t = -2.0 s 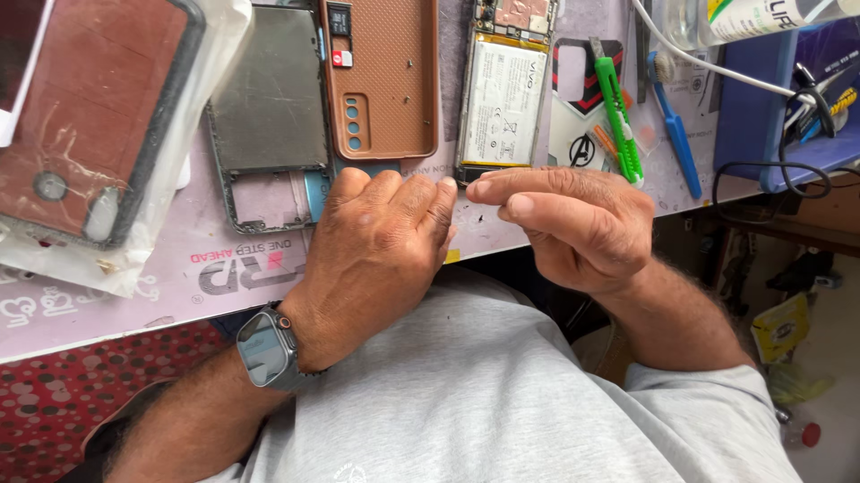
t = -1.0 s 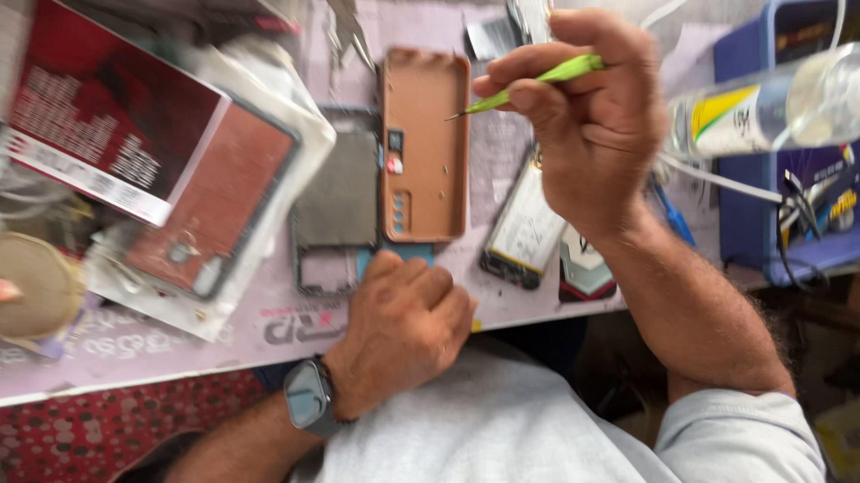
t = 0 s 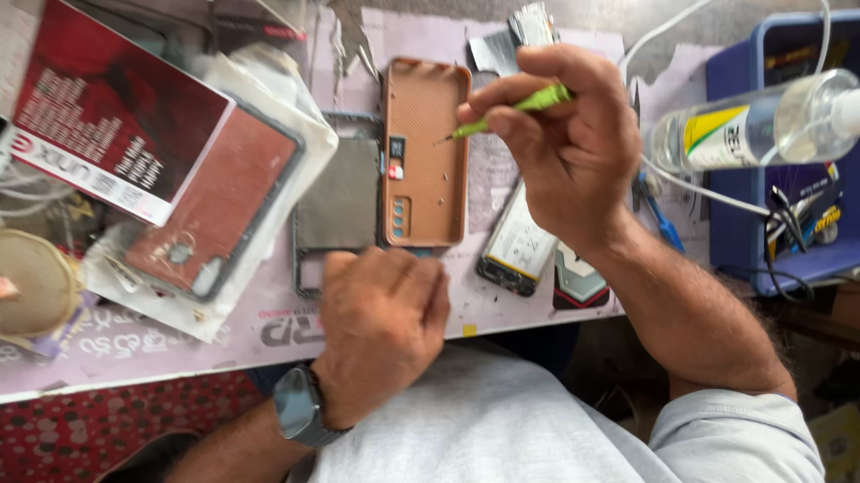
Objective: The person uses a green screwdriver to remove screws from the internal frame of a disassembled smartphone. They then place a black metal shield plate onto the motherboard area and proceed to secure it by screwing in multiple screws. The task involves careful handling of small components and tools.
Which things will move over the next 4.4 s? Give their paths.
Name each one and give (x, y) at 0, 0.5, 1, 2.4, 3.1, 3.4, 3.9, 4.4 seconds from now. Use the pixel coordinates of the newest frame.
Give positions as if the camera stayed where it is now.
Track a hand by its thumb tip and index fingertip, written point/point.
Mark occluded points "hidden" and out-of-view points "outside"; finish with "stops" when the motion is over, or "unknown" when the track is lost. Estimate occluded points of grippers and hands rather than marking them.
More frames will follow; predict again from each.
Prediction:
green screwdriver: (511, 113) (558, 284) (579, 283) (572, 268) (557, 274) (547, 270) (541, 267) (534, 265)
tiny screw: (437, 142) (458, 281) (469, 280) (485, 274) hidden hidden hidden hidden
left hand: (450, 277)/(439, 273) (464, 283)/(450, 267) (460, 277)/(455, 270) (474, 272)/(470, 275) (481, 312)/(480, 267) stops
right hand: (497, 113)/(525, 64) (562, 297)/(600, 247) (584, 295)/(633, 242) (570, 274)/(615, 228) (543, 279)/(581, 245) (528, 278)/(556, 240) (523, 273)/(554, 238) (517, 281)/(538, 247)

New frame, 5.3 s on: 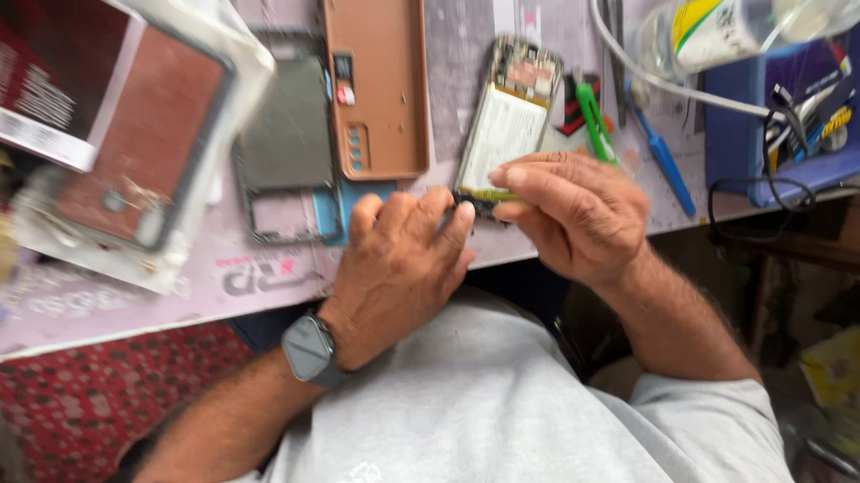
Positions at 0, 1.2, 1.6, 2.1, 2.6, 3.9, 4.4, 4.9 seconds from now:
green screwdriver: (503, 196) hidden (501, 191) (491, 188) hidden hidden (660, 247) (589, 166)
left hand: (467, 259)/(465, 206) (469, 255)/(472, 206) (465, 250)/(466, 204) (465, 249)/(466, 200) (464, 248)/(466, 199) (447, 244)/(452, 217) (447, 245)/(450, 216) (459, 255)/(459, 221)
right hand: (497, 208)/(514, 175) (493, 205)/(500, 177) (482, 207)/(507, 163) (478, 201)/(498, 162) (483, 198)/(504, 167) (664, 301)/(655, 246) (604, 266)/(605, 227) (524, 177)/(535, 136)

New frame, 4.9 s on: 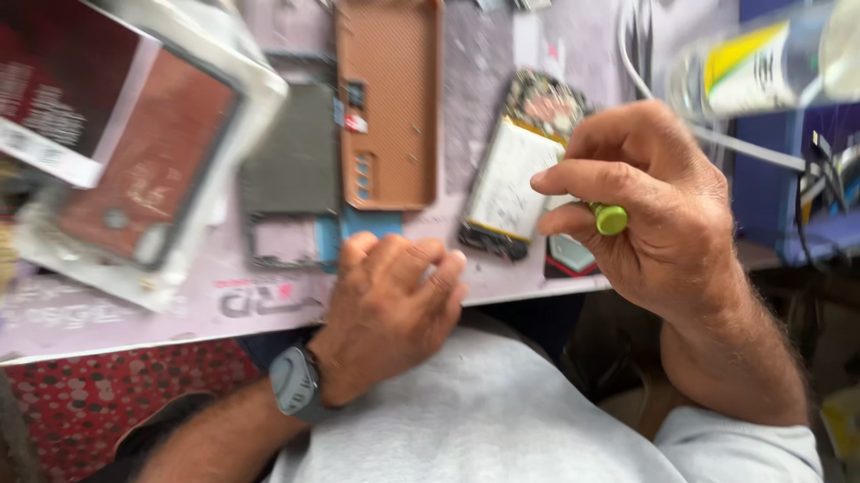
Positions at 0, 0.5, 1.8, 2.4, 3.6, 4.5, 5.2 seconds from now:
green screwdriver: (599, 211) outside (534, 181) (576, 218) (575, 239) (583, 237) (599, 278)
tiny screw: hidden hidden (418, 224) (441, 235) (479, 246) (483, 238) (515, 250)
left hand: (462, 288)/(462, 255) (435, 266)/(414, 204) (434, 235)/(410, 208) (440, 234)/(430, 236) (472, 242)/(462, 248) (478, 237)/(468, 223) (505, 261)/(501, 239)
right hand: (529, 218)/(542, 176) (456, 4)/outside (573, 171)/(586, 135) (585, 229)/(646, 150) (566, 247)/(627, 195) (580, 243)/(644, 198) (592, 289)/(650, 258)

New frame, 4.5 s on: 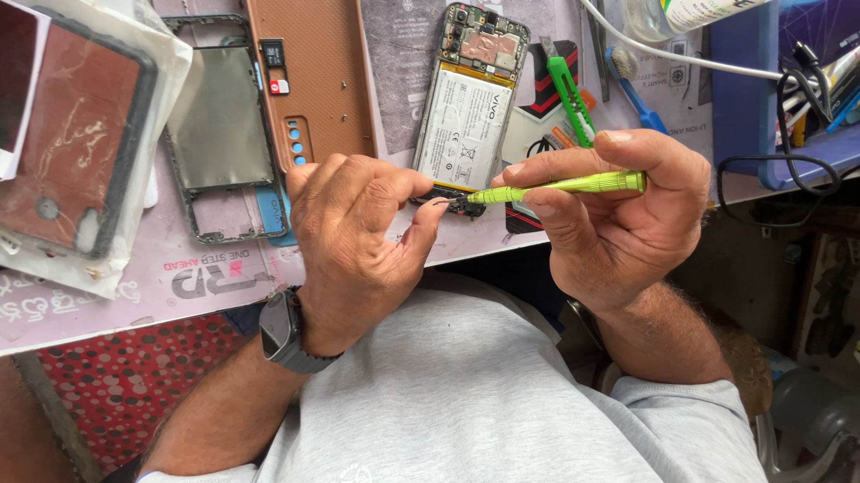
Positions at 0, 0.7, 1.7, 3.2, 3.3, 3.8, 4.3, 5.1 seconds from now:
green screwdriver: (548, 189) (571, 234) (583, 233) (545, 232) (546, 232) (543, 233) (537, 228) (529, 220)
tiny screw: (437, 200) (476, 210) (478, 222) (483, 208) (482, 209) (482, 211) hidden hidden
left hand: (442, 199)/(426, 185) (477, 223)/(468, 199) (482, 223)/(475, 219) (449, 218)/(439, 189) (448, 219)/(441, 189) (453, 217)/(442, 190) (452, 209)/(444, 173) (454, 206)/(442, 176)
right hand: (546, 196)/(615, 136) (566, 247)/(624, 207) (583, 244)/(657, 196) (530, 233)/(572, 208) (527, 233)/(567, 208) (524, 233)/(564, 208) (536, 245)/(556, 216) (538, 241)/(547, 206)

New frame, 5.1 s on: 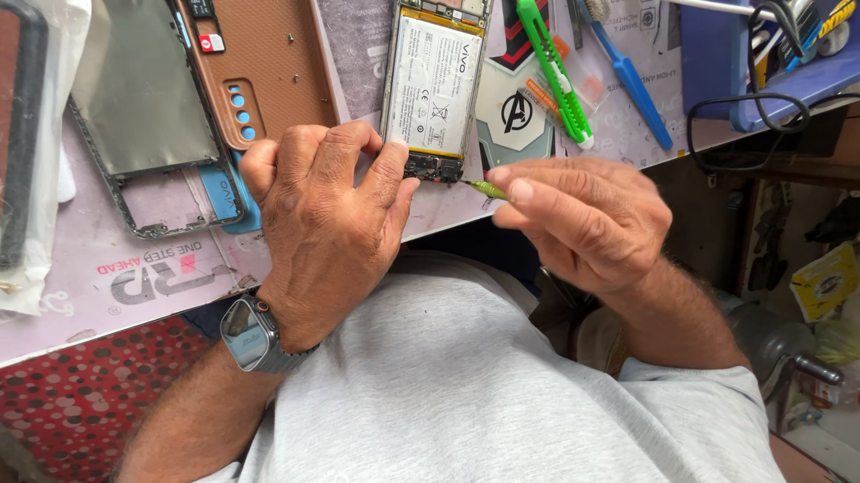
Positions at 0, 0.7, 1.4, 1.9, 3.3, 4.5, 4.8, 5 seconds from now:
disassembled smartphone with white battery: (435, 67) (436, 64) (438, 66) (439, 66) (439, 65) (414, 86) stops
left hand: (414, 182)/(398, 149) (416, 181)/(399, 150) (417, 182)/(401, 152) (417, 184)/(403, 146) (417, 185)/(400, 147) (363, 211)/(364, 176) (361, 214)/(361, 164) (363, 214)/(364, 163)
right hand: (506, 214)/(513, 175) (492, 202)/(505, 165) (499, 205)/(520, 163) (496, 208)/(510, 171) (487, 209)/(506, 186) (483, 197)/(465, 154) stops

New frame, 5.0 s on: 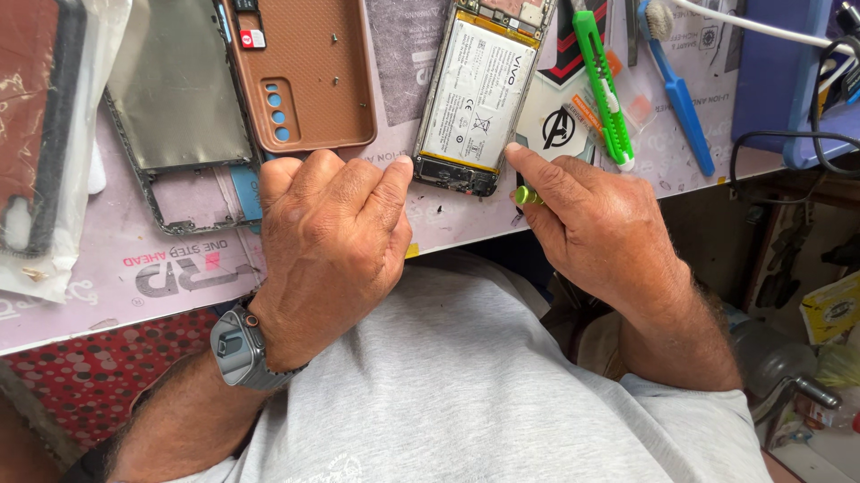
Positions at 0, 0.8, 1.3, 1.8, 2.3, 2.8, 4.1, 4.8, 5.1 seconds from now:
green screwdriver: (525, 195) (586, 108) outside outside outside (516, 165) (542, 199) (544, 179) (569, 196)
tiny screw: hidden hidden hidden hidden outside (375, 157) (411, 197) (423, 179) (457, 180)
left hand: (401, 208)/(409, 157) (411, 217)/(388, 226) (403, 216)/(373, 155) (408, 217)/(381, 161) (401, 211)/(383, 159) (388, 187)/(350, 153) (421, 200)/(394, 194) (425, 181)/(413, 165) (426, 210)/(423, 173)
right hand: (518, 196)/(511, 152) (531, 127)/(562, 82) outside outside outside (530, 176)/(569, 127) (555, 214)/(614, 139) (555, 189)/(614, 129) (576, 204)/(628, 160)

